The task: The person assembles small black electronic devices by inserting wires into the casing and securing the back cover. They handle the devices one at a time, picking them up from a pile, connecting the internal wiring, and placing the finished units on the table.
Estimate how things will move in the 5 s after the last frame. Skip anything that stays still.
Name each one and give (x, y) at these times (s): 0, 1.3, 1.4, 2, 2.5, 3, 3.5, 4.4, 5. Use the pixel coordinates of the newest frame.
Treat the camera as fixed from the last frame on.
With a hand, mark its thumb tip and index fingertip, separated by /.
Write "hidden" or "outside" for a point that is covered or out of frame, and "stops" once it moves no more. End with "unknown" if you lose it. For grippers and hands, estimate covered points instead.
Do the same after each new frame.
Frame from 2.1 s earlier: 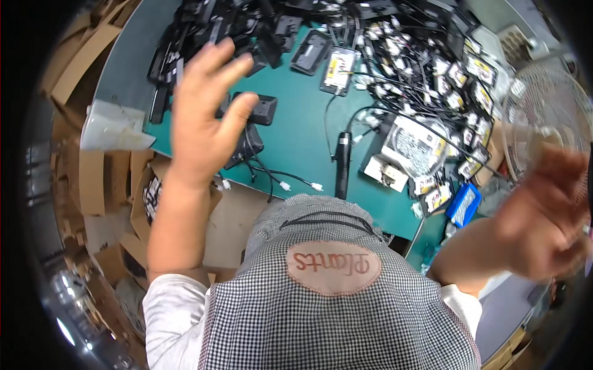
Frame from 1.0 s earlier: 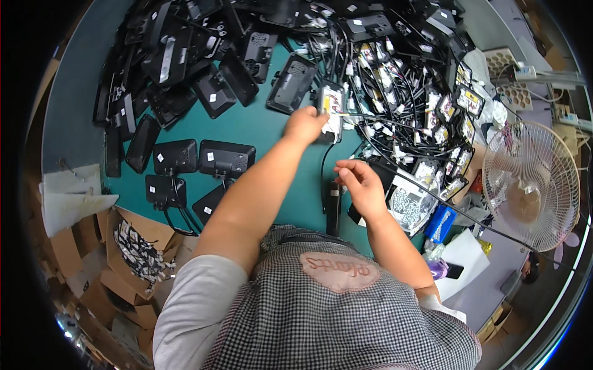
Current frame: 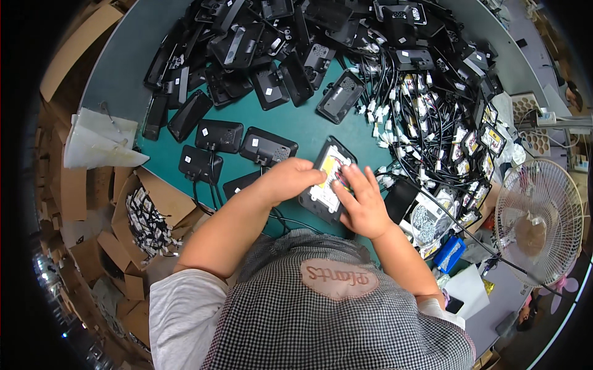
display module with circuit board and cables: (329, 180) (387, 168) (387, 168) (378, 184) (368, 211) (360, 220) (359, 227) (344, 210) (342, 192)
dark glossy screen cover: (189, 116) (189, 111) (190, 112) (268, 134) (366, 222) (367, 233) (368, 241) (351, 216) (350, 203)
left hand: (325, 173)/(326, 184) (195, 122)/(188, 112) (194, 127)/(188, 118) (247, 147)/(256, 134) (346, 237)/(348, 186) (345, 256)/(351, 205) (346, 260)/(353, 209) (311, 232)/(312, 211) (336, 228)/(327, 174)
right hand: (349, 205)/(334, 184) (391, 165)/(390, 152) (391, 166)/(389, 153) (386, 193)/(388, 179) (366, 226)/(365, 206) (355, 246)/(352, 225) (368, 259)/(359, 238) (385, 218)/(385, 208) (337, 228)/(333, 208)

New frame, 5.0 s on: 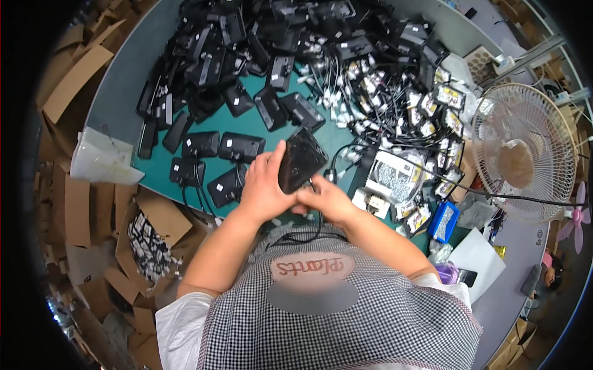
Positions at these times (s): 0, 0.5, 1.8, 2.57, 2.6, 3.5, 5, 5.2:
display module with circuit board and cables: (302, 161) (267, 163) (295, 154) (297, 156) (298, 156) (312, 164) (309, 149) (320, 154)
dark glossy screen cover: (302, 159) (267, 162) (295, 152) (297, 154) (298, 155) (312, 163) hidden hidden
black plastic back casing: (302, 112) (302, 112) (299, 161) (300, 160) (300, 160) (316, 170) (309, 149) (320, 154)
left hand: (301, 192)/(280, 141) (271, 187)/(251, 149) (289, 175)/(285, 141) (298, 178)/(282, 145) (297, 179)/(283, 145) (311, 208)/(304, 151) (310, 187)/(303, 168) (279, 169)/(280, 158)
right hand: (300, 190)/(298, 177) (294, 164)/(300, 159) (298, 172)/(301, 174) (304, 174)/(308, 180) (304, 177)/(309, 183) (319, 149)/(319, 126) (313, 161)/(311, 147) (321, 169)/(321, 153)

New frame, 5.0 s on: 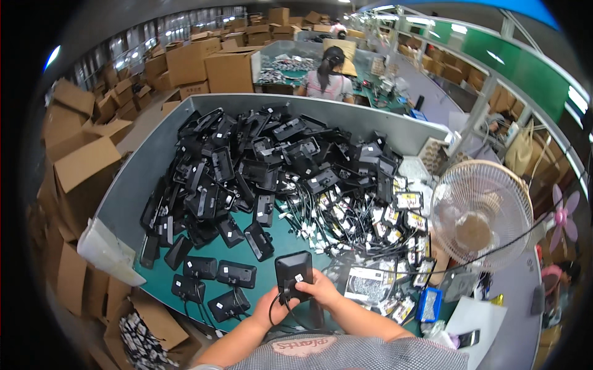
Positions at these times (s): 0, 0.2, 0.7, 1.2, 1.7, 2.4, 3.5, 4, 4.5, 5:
display module with circuit board and cables: (294, 275) (302, 278) (289, 287) (277, 285) (245, 300) (248, 256) (244, 252) stops
black plastic back casing: (294, 275) (302, 278) (289, 287) (277, 285) (245, 300) (248, 256) (244, 252) stops
left hand: (298, 303)/(290, 289) (271, 291)/(271, 282) (288, 293)/(278, 284) (265, 288)/(260, 281) (231, 302)/(230, 296) (237, 251)/(239, 259) (247, 266)/(240, 250) stops
right hand: (297, 284)/(295, 272) (304, 289)/(304, 276) (294, 301)/(299, 288) (293, 296)/(293, 285) (257, 272)/(257, 264) (264, 262)/(264, 249) (262, 259)/(258, 252) (324, 189)/(326, 180) (309, 194)/(311, 183) (308, 186)/(313, 184)

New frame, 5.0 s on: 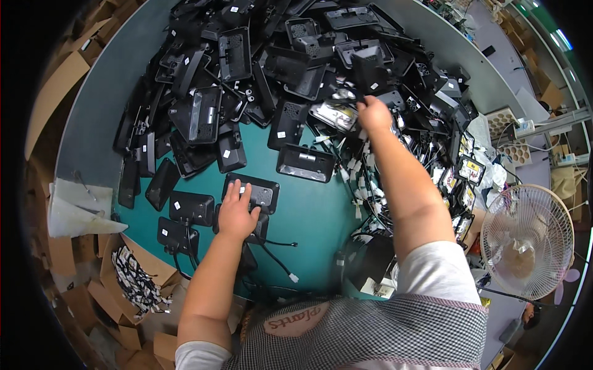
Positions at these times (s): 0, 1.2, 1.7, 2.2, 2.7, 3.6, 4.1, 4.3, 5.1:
display module with circuit board and cables: hidden (384, 171) (384, 304) (346, 248) (359, 248) (339, 274) (342, 298) (340, 302) (344, 278)
dark glossy screen cover: (162, 183) (162, 183) (162, 183) (162, 183) (166, 179) (309, 284) (340, 297) (339, 301) (314, 298)
display module with circuit board and cables: (334, 115) (351, 176) stops
left hand: (256, 210)/(248, 185) (260, 205)/(251, 185) (362, 310)/(354, 294) (269, 236)/(267, 227) (179, 182)/(172, 179) (302, 272)/(296, 248) (329, 325)/(320, 283) (332, 328)/(321, 286) (299, 304)/(300, 295)
right hand: (359, 105)/(365, 103) (400, 184)/(395, 165) (408, 317)/(418, 287) (349, 266)/(349, 256) (360, 265)/(363, 251) (325, 290)/(318, 282) (334, 314)/(328, 301) (334, 320)/(326, 309) (344, 292)/(335, 282)

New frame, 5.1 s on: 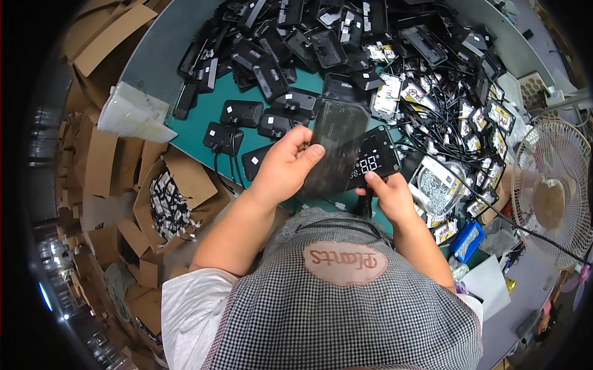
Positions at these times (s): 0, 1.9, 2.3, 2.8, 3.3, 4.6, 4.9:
black plastic back casing: (345, 91) (345, 91) (345, 91) (345, 91) (345, 91) hidden (347, 139)
display module with circuit board and cables: (369, 159) (356, 167) (340, 152) (350, 190) (321, 140) (334, 125) (346, 130)
dark glossy screen cover: (335, 148) (356, 160) (341, 136) (348, 186) (321, 137) (332, 121) (345, 126)
left hand: (320, 149)/(323, 145) (314, 170)/(326, 156) (311, 165)/(319, 152) (325, 229)/(346, 177) (318, 166)/(302, 122) (326, 152)/(319, 110) (333, 148)/(333, 113)
right hand: (367, 173)/(359, 166) (390, 158)/(377, 158) (385, 156)/(378, 149) (372, 168)/(367, 155) (343, 149)/(342, 148) (350, 126)/(348, 119) (346, 148)/(348, 150)

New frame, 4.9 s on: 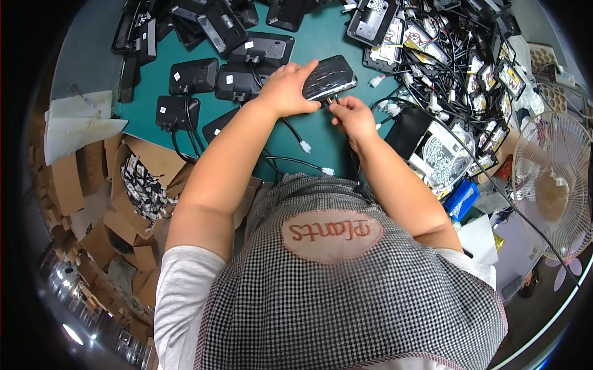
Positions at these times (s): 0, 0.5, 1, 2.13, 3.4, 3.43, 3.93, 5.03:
black plastic back casing: (331, 90) (325, 81) (326, 84) (374, 150) (322, 90) (318, 90) (314, 88) hidden
display module with circuit board and cables: (329, 80) (322, 75) (324, 80) (362, 137) (323, 90) (319, 91) (314, 90) hidden
dark glossy screen cover: (329, 78) (322, 73) (324, 78) (360, 134) hidden hidden hidden hidden
display module with circuit board and cables: (385, 46) (385, 46) (385, 46) (385, 46) (385, 46) (385, 46) hidden (376, 113)
left hand: (314, 105)/(311, 60) (321, 103)/(296, 64) (321, 107)/(300, 65) (349, 183)/(345, 124) (279, 121)/(273, 112) (278, 117)/(273, 107) (310, 114)/(310, 88) (335, 111)/(315, 93)
right hand: (330, 103)/(333, 105) (332, 102)/(333, 99) (330, 97)/(336, 103) (405, 94)/(389, 78) (329, 90)/(331, 72) (326, 90)/(328, 71) (371, 43)/(376, 29) (414, 84)/(395, 79)

